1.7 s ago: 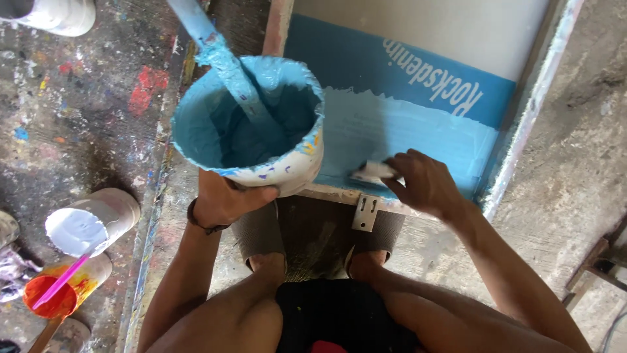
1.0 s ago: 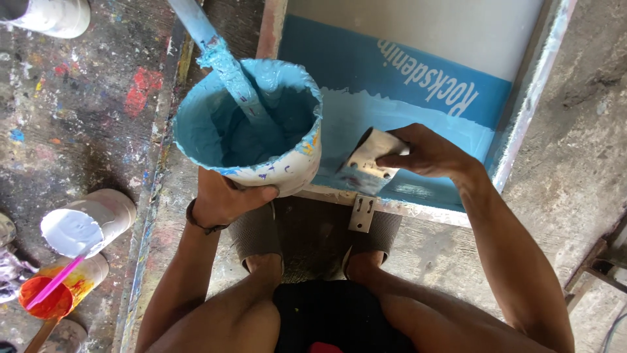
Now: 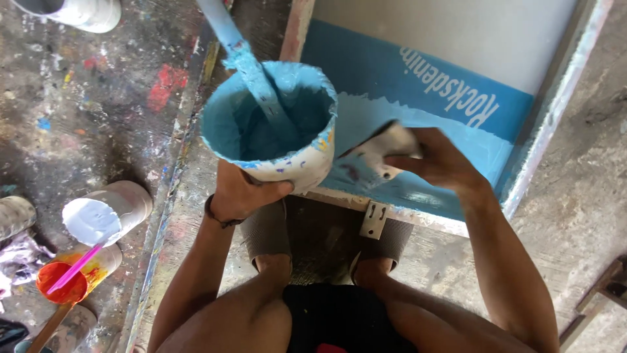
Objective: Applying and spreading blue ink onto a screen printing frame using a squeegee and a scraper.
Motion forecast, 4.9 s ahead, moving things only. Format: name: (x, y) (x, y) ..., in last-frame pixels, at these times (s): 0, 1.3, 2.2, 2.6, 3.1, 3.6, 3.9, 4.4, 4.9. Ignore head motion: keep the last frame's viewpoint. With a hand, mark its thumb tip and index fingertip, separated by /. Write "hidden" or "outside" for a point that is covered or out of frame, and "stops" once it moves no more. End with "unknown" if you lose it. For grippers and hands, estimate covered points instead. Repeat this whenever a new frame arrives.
white tub of blue ink: (270, 127) (337, 175) (275, 131) (268, 127) (290, 137) (350, 166) (316, 160) (311, 150) (289, 142)
long flat stirring stick: (248, 68) (333, 93) (256, 69) (247, 66) (268, 71) (348, 94) (307, 87) (304, 82) (276, 73)
metal-handled squeegee with red blade: (377, 157) (428, 162) (340, 168) (343, 152) (493, 130) (454, 170) (469, 169) (489, 204) (452, 198)
left hand: (287, 189)/(270, 128) (321, 232)/(325, 162) (286, 196)/(269, 132) (283, 193)/(265, 132) (296, 200)/(281, 137) (334, 221)/(327, 133) (308, 224)/(305, 156) (307, 210)/(303, 157) (294, 205)/(288, 153)
right hand: (387, 160)/(386, 156) (413, 159)/(430, 159) (325, 160)/(336, 160) (322, 166)/(329, 154) (482, 157)/(526, 121) (441, 168)/(499, 171) (474, 181)/(521, 156) (497, 197)/(506, 184) (453, 195)/(454, 179)

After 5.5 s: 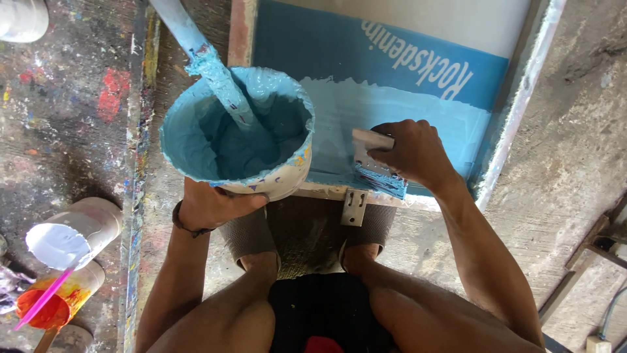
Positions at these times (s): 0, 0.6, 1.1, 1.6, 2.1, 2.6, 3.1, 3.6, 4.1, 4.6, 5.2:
white tub of blue ink: (238, 134) (254, 134) (314, 167) (322, 179) (250, 152) (255, 142) (211, 138) (189, 136) (180, 130) (273, 136) (329, 154)
long flat stirring stick: (206, 63) (219, 61) (307, 77) (327, 86) (229, 73) (230, 68) (173, 65) (144, 60) (129, 58) (239, 53) (321, 57)
metal-handled squeegee with red blade: (377, 162) (413, 137) (454, 147) (410, 145) (477, 172) (403, 167) (314, 151) (294, 151) (297, 139) (478, 100) (445, 140)
left hand: (256, 209)/(258, 163) (268, 196)/(244, 133) (297, 227)/(295, 141) (301, 239)/(306, 133) (253, 220)/(242, 164) (259, 210)/(239, 143) (229, 213)/(203, 149) (218, 209)/(180, 151) (213, 199)/(185, 148) (280, 202)/(251, 119) (311, 217)/(301, 126)
right hand: (372, 156)/(374, 134) (420, 152)/(433, 118) (442, 161)/(497, 141) (400, 160)/(447, 143) (479, 157)/(485, 136) (396, 165)/(398, 152) (315, 147)/(313, 131) (283, 134)/(280, 117) (294, 122)/(296, 106) (481, 128)/(525, 95) (435, 149)/(497, 136)

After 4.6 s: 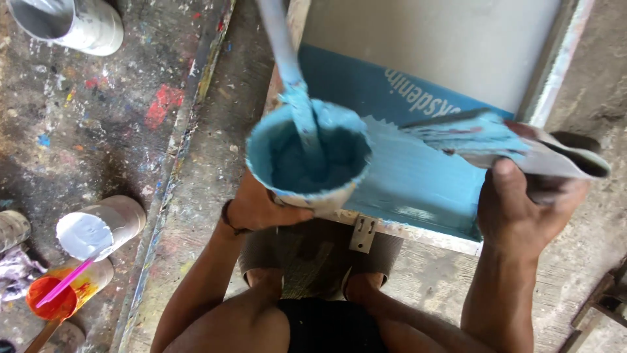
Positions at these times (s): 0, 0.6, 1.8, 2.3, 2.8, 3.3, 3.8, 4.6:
white tub of blue ink: (309, 157) (358, 179) (325, 159) (318, 142) (345, 162) (353, 162) (355, 164) (364, 167)
long flat stirring stick: (292, 83) (363, 95) (291, 87) (248, 96) (290, 172) (328, 209) (339, 261) (320, 223)
metal-handled squeegee with red blade: (500, 147) (468, 178) (495, 157) (497, 150) (499, 157) (486, 159) (453, 161) (493, 156)
left hand: (306, 217)/(292, 140) (335, 235)/(336, 151) (335, 212)/(316, 153) (338, 193)/(305, 136) (345, 164)/(309, 121) (344, 167)/(320, 128) (355, 173)/(322, 130) (357, 186)/(331, 129)
right hand: (502, 171)/(541, 147) (458, 185)/(516, 179) (505, 192)/(532, 176) (506, 187)/(543, 175) (501, 192)/(571, 190) (479, 192)/(551, 191) (450, 182)/(503, 184) (489, 177)/(545, 186)

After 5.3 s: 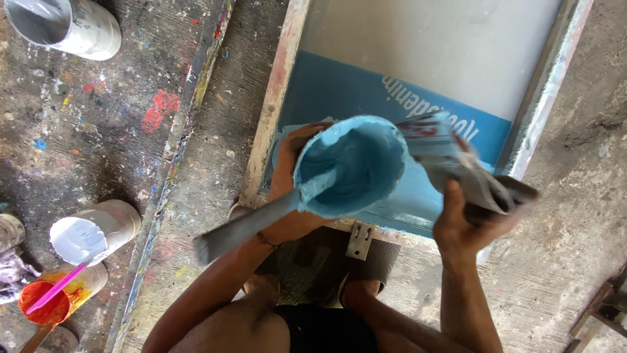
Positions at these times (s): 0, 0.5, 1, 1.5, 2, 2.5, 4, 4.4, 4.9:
white tub of blue ink: (350, 167) (354, 163) (347, 153) (332, 140) (366, 192) (335, 164) (353, 163) (357, 166) (348, 172)
long flat stirring stick: (266, 216) (278, 183) (301, 174) (274, 152) (315, 231) (260, 190) (292, 161) (270, 162) (324, 249)
metal-handled squeegee with red blade: (453, 162) (438, 180) (497, 200) (459, 217) (496, 167) (462, 166) (491, 167) (440, 174) (506, 162)
left hand: (352, 189)/(317, 126) (360, 208)/(326, 133) (352, 195)/(317, 124) (340, 186)/(300, 122) (355, 201)/(340, 151) (348, 198)/(310, 131) (356, 208)/(327, 140) (358, 217)/(328, 138) (348, 180)/(316, 137)
right hand: (457, 178)/(497, 178) (430, 187)/(445, 190) (477, 218)/(452, 235) (449, 248)/(454, 270) (523, 140)/(510, 91) (486, 159)/(507, 122) (516, 195)/(546, 199) (436, 185)/(448, 164) (517, 167)/(566, 164)

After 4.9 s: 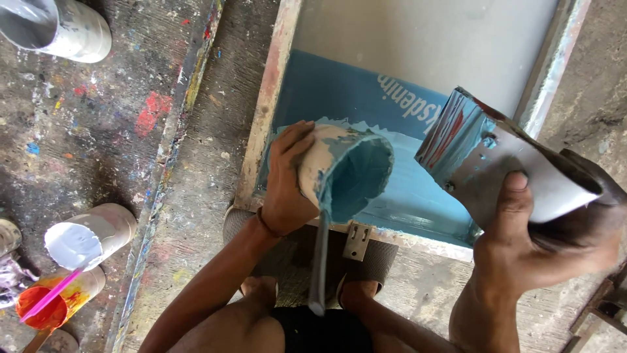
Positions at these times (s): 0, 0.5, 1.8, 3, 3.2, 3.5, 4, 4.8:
white tub of blue ink: (346, 173) (357, 180) (318, 162) (281, 145) (291, 144) (306, 165) (339, 191) (324, 166)
long flat stirring stick: (321, 250) (357, 285) (231, 157) (218, 78) (257, 85) (283, 100) (369, 123) (367, 136)
metal-handled squeegee with red blade: (505, 162) (453, 163) (425, 170) (384, 220) (384, 223) (386, 226) (356, 224) (356, 224)
left hand: (346, 180)/(313, 138) (350, 183)/(328, 150) (333, 218)/(314, 161) (264, 180)/(270, 144) (243, 165)/(268, 142) (261, 164)/(283, 142) (296, 158)/(325, 154) (283, 138)/(311, 131)
right hand: (516, 167)/(566, 164) (459, 172)/(499, 166) (424, 181)/(460, 184) (367, 240)/(369, 226) (361, 249)/(370, 229) (387, 237)/(389, 229) (423, 114)/(367, 122) (463, 105)/(447, 105)

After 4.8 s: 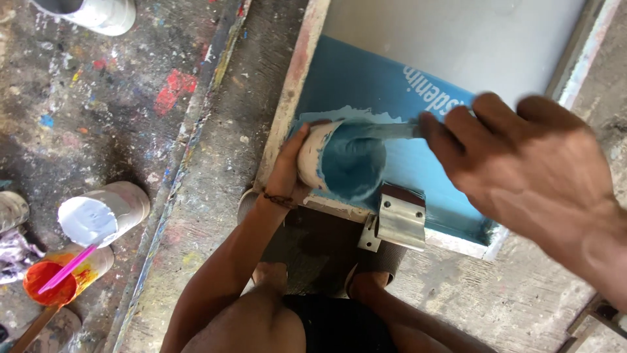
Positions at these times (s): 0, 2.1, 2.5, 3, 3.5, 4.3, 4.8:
white tub of blue ink: (342, 160) (354, 165) (334, 145) (336, 167) (314, 136) (326, 136) (349, 182)
long flat stirring stick: (397, 130) (389, 129) (385, 177) (375, 114) (314, 78) (325, 74) (379, 148)
left hand: (304, 129)/(330, 125) (321, 131)/(341, 135) (293, 122)/(315, 116) (305, 142)/(326, 135) (297, 138)/(323, 127) (293, 131)/(317, 118) (320, 139)/(343, 145)
right hand: (498, 103)/(482, 102) (461, 114)/(441, 104) (430, 193)/(444, 191) (414, 94)/(423, 69) (348, 196)/(367, 146) (356, 204)/(363, 172) (443, 102)/(383, 108)

